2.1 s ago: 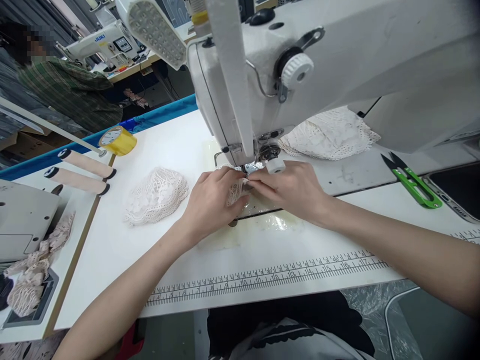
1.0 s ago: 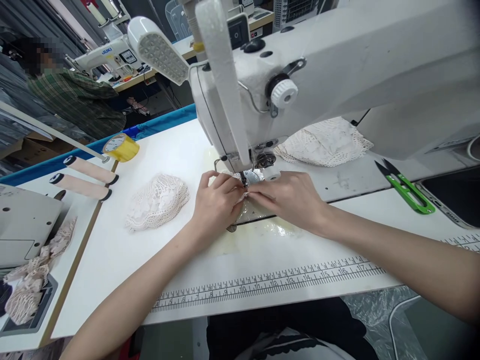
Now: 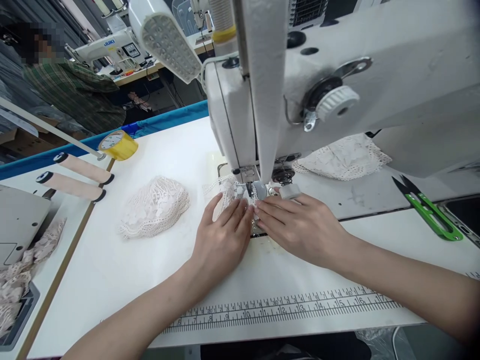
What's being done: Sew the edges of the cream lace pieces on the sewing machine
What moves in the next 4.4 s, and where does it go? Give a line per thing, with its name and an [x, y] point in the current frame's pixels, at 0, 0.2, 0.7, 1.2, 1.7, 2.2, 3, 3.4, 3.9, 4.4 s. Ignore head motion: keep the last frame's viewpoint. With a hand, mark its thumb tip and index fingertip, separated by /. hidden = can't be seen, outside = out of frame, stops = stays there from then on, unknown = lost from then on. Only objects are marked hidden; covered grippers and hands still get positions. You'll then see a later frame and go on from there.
cream lace piece: [237, 197] [235, 194] [237, 193] [233, 186] [229, 174] [230, 243] [166, 199] [160, 203] [149, 209] [149, 209]
cream lace piece: [343, 157] [343, 157] [343, 157] [343, 157] [343, 157] [343, 157] [343, 157] [343, 157] [321, 157] [274, 254]
left hand: [248, 222]/[256, 208] [249, 217]/[256, 204] [250, 225]/[256, 211] [250, 217]/[253, 201] [237, 204]/[240, 192] [209, 246]/[217, 247] [131, 193]/[132, 187] unknown
right hand: [262, 217]/[259, 213] [261, 213]/[259, 208] [260, 214]/[259, 208] [258, 208]/[258, 199] [265, 205]/[260, 198] [221, 245]/[224, 250] [178, 185]/[178, 185] [303, 192]/[295, 194] [347, 163]/[345, 171] [291, 246]/[290, 256]

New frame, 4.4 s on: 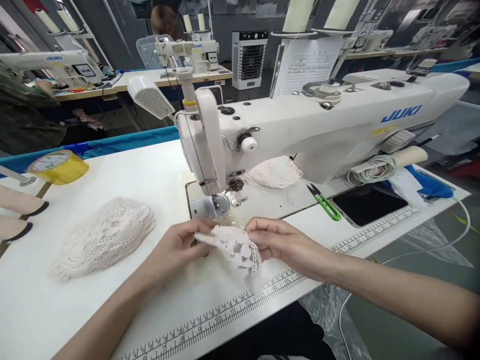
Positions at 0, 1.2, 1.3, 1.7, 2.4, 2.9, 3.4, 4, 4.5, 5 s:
cream lace piece: [235, 247] [216, 258] [216, 259] [216, 261] [218, 265] [218, 265] [220, 267] [225, 272] [228, 253] [225, 242]
left hand: [216, 238]/[218, 238] [209, 235]/[212, 237] [209, 235]/[213, 237] [209, 235]/[214, 238] [213, 243]/[220, 238] [212, 241]/[221, 230] [217, 245]/[222, 240] [220, 246]/[220, 251] [218, 239]/[224, 230] [222, 234]/[225, 217]
right hand: [246, 236]/[248, 247] [225, 232]/[219, 230] [226, 232]/[219, 229] [227, 233]/[219, 234] [231, 249]/[234, 259] [230, 250]/[231, 251] [231, 253]/[231, 253] [231, 237]/[232, 246] [223, 216]/[223, 221] [231, 215]/[227, 213]

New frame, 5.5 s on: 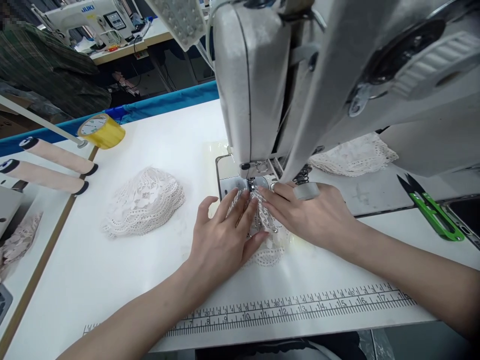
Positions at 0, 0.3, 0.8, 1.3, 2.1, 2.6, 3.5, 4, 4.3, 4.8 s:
cream lace piece: [263, 228] [265, 225] [263, 220] [255, 211] [258, 198] [257, 208] [252, 200] [248, 192] [248, 189] [247, 193]
left hand: [265, 227]/[259, 200] [267, 226]/[261, 199] [266, 223]/[257, 196] [256, 261]/[254, 241] [241, 208]/[242, 215] [254, 232]/[258, 234] [251, 227]/[261, 211] [248, 212]/[259, 196] [245, 203]/[253, 200] [249, 227]/[260, 211]
right hand: [272, 199]/[263, 190] [271, 198]/[264, 190] [272, 196]/[261, 185] [281, 235]/[284, 236] [278, 192]/[272, 197] [279, 220]/[270, 227] [275, 207]/[265, 213] [272, 195]/[262, 195] [266, 194]/[260, 195] [272, 204]/[265, 214]

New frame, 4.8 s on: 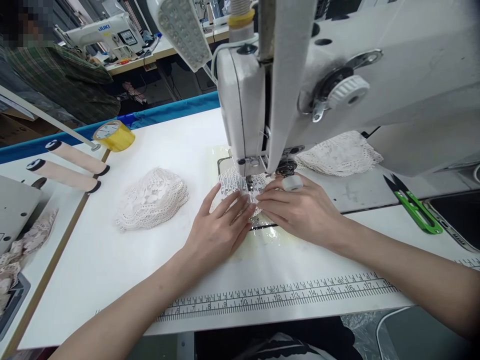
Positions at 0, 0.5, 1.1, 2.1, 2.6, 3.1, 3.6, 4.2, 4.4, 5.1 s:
cream lace piece: [246, 190] [245, 186] [242, 182] [240, 176] [237, 169] [256, 212] [258, 214] [259, 206] [259, 203] [260, 208]
left hand: [248, 221]/[258, 207] [251, 215]/[256, 201] [251, 216]/[253, 200] [250, 212]/[254, 193] [242, 204]/[243, 185] [242, 204]/[253, 195] [255, 220]/[255, 198] [258, 222]/[254, 194] [260, 236]/[258, 211] [248, 219]/[256, 204]
right hand: [268, 199]/[263, 209] [265, 195]/[258, 200] [261, 199]/[256, 194] [260, 195]/[259, 188] [262, 194]/[259, 189] [270, 201]/[255, 202] [264, 201]/[261, 193] [263, 201]/[262, 193] [267, 203]/[260, 203] [274, 206]/[261, 214]

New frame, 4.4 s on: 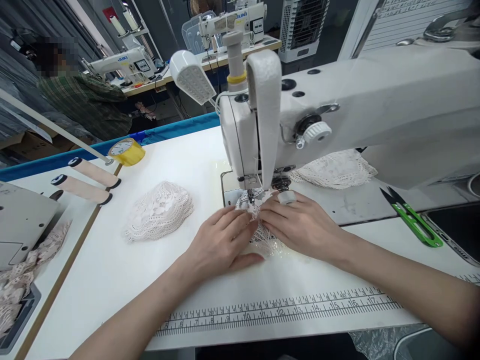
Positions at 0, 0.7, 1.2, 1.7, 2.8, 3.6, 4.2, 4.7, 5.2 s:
cream lace piece: [259, 215] [260, 219] [259, 217] [256, 213] [248, 201] [244, 192] [241, 184] [247, 255] [244, 242]
left hand: [261, 247]/[259, 222] [249, 231]/[256, 216] [249, 228]/[256, 214] [246, 227]/[257, 214] [250, 224]/[257, 211] [252, 226]/[252, 209] [248, 216]/[246, 193] [248, 236]/[253, 223] [245, 220]/[238, 222]
right hand: [267, 215]/[261, 215] [273, 218]/[261, 225] [273, 215]/[260, 221] [274, 213]/[257, 215] [269, 211]/[256, 210] [260, 214]/[257, 208] [259, 213]/[257, 204] [266, 206]/[265, 206] [255, 236]/[255, 235]

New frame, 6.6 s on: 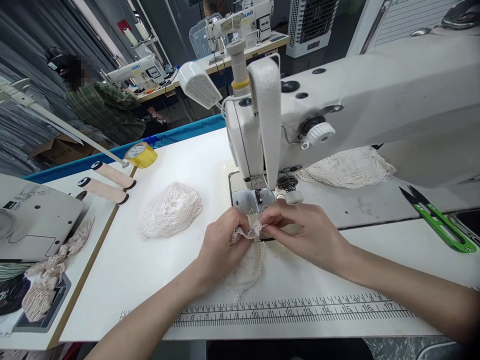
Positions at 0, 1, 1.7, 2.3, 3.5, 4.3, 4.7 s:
cream lace piece: [247, 256] [245, 260] [247, 275] [250, 239] [259, 222] [262, 219] [263, 221]
left hand: [245, 229]/[245, 235] [248, 230]/[245, 239] [256, 243]/[266, 246] [263, 240]/[267, 224] [259, 225]/[265, 208] stops
right hand: [267, 225]/[262, 228] [265, 231]/[259, 233] [279, 255]/[271, 258] [265, 211]/[265, 217] [278, 216]/[269, 211] stops

